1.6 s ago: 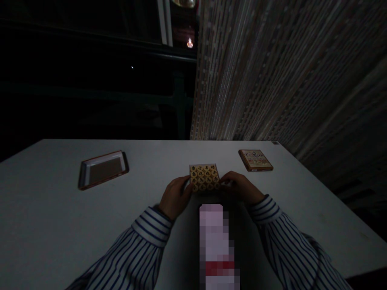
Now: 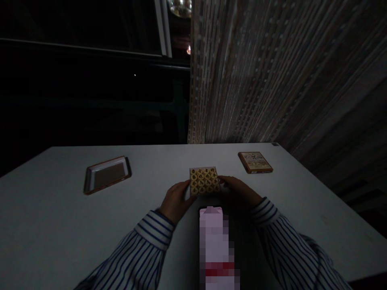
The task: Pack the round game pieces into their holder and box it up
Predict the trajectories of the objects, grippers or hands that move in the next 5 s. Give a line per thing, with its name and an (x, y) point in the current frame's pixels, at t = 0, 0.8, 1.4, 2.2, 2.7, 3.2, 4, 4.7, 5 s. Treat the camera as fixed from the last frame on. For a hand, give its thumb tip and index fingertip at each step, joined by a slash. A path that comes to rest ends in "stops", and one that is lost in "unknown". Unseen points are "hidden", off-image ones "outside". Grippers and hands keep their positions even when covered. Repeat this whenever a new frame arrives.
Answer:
printed cardboard game box lid: (108, 175) (108, 175) (108, 175) (108, 176) (114, 176) (115, 176) (119, 172) (136, 172) (143, 177)
left hand: (194, 196)/(193, 181) (191, 192)/(190, 178) (183, 193)/(178, 179) (79, 185)/(82, 179) (73, 192)/(77, 186) (81, 191)/(84, 185) (84, 191)/(87, 183) (94, 189)/(98, 184) (103, 185)/(110, 178)
right hand: (222, 196)/(217, 178) (218, 192)/(215, 176) (220, 183)/(220, 172) (151, 176)/(151, 174) unknown

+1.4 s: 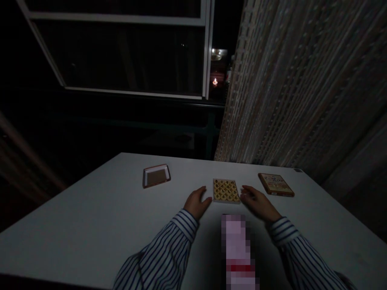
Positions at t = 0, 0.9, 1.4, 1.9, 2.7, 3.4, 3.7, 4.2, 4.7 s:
printed cardboard game box lid: (157, 176) (156, 177) (158, 177) (158, 177) (162, 175) (175, 177) (180, 181) (191, 185) (201, 174)
left hand: (210, 198)/(206, 187) (145, 179)/(144, 176) (138, 183)/(138, 180) (142, 184)/(142, 180) (145, 184)/(145, 179) (153, 183)/(152, 180) (160, 181)/(161, 177) (176, 181)/(181, 180) (187, 176)/(190, 176)
right hand: (242, 195)/(242, 187) (189, 180)/(188, 179) unknown

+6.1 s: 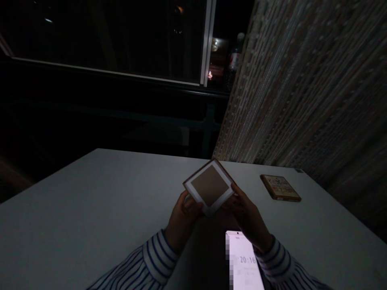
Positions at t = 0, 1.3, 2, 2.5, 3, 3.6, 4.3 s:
printed cardboard game box lid: (210, 187) (207, 193) (206, 197) (209, 196) (210, 200) (211, 188) (214, 200)
left hand: (204, 202)/(196, 189) (194, 197)/(189, 185) (191, 194)/(187, 187) (193, 197)/(189, 189) (193, 193)/(188, 188) (199, 202)/(193, 185) (193, 195)/(189, 189)
right hand: (229, 203)/(231, 185) (234, 199)/(228, 204) (227, 208)/(225, 215) (229, 205)/(221, 201) (230, 199)/(223, 197) (230, 201)/(227, 190) (237, 195)/(227, 193)

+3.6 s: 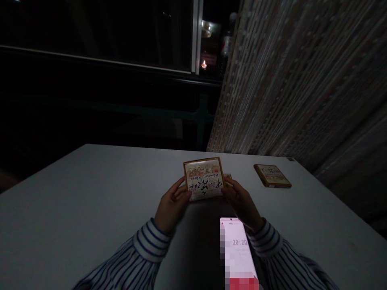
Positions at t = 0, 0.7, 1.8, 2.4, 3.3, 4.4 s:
printed cardboard game box lid: (204, 179) (207, 190) (204, 178) (204, 175) (201, 186) (201, 180)
left hand: (192, 192)/(186, 177) (186, 186)/(183, 181) (184, 186)/(181, 180) (188, 189)/(184, 184) (184, 186)/(177, 175) (179, 184)/(175, 179)
right hand: (223, 191)/(220, 180) (229, 184)/(220, 183) (226, 187)/(221, 179) (222, 193)/(218, 182) (223, 194)/(217, 180) (225, 192)/(223, 177)

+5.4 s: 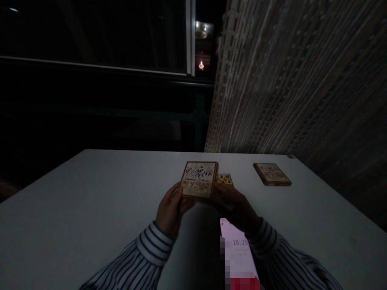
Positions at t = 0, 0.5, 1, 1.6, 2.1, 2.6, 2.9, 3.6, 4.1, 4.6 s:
printed cardboard game box lid: (200, 180) (203, 179) (203, 179) (215, 167) (222, 172) (222, 174) (224, 160) (221, 161) stops
left hand: (184, 187)/(184, 182) (188, 190)/(188, 181) (185, 189)/(184, 180) (200, 179)/(197, 166) (209, 186)/(206, 174) (209, 184)/(207, 175) (211, 164)/(208, 155) (210, 161)/(211, 156) (210, 162)/(212, 159) (211, 163)/(213, 162)
right hand: (216, 204)/(212, 184) (224, 195)/(220, 178) (225, 193)/(220, 176) (233, 185)/(232, 169) (240, 190)/(237, 174) (238, 189)/(235, 175) (239, 167)/(236, 156) (235, 163)/(232, 156) (234, 164)/(231, 159) (234, 165)/(232, 161)

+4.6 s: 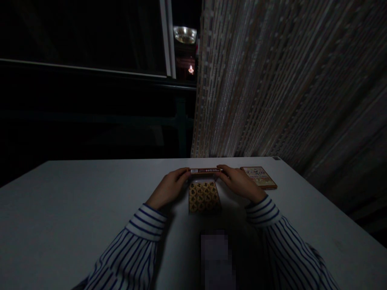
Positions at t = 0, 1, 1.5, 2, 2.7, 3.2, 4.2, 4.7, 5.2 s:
printed cardboard game box lid: (204, 172) (205, 174) (205, 175) (206, 176) (205, 176) (205, 177) (204, 180) (206, 186) (206, 189)
left hand: (191, 173)/(195, 170) (192, 176)/(194, 171) (192, 177)/(196, 175) (192, 178)/(196, 175) (192, 178)/(196, 176) (192, 178)/(196, 177) (192, 184)/(194, 179) (192, 189)/(192, 183) (192, 195)/(193, 188)
right hand: (217, 174)/(216, 168) (218, 176)/(216, 171) (222, 179)/(222, 171) (221, 243)/(221, 223) (225, 194)/(228, 195) (219, 179)/(218, 169) (222, 185)/(218, 176) (223, 192)/(219, 183) (223, 197)/(219, 188)

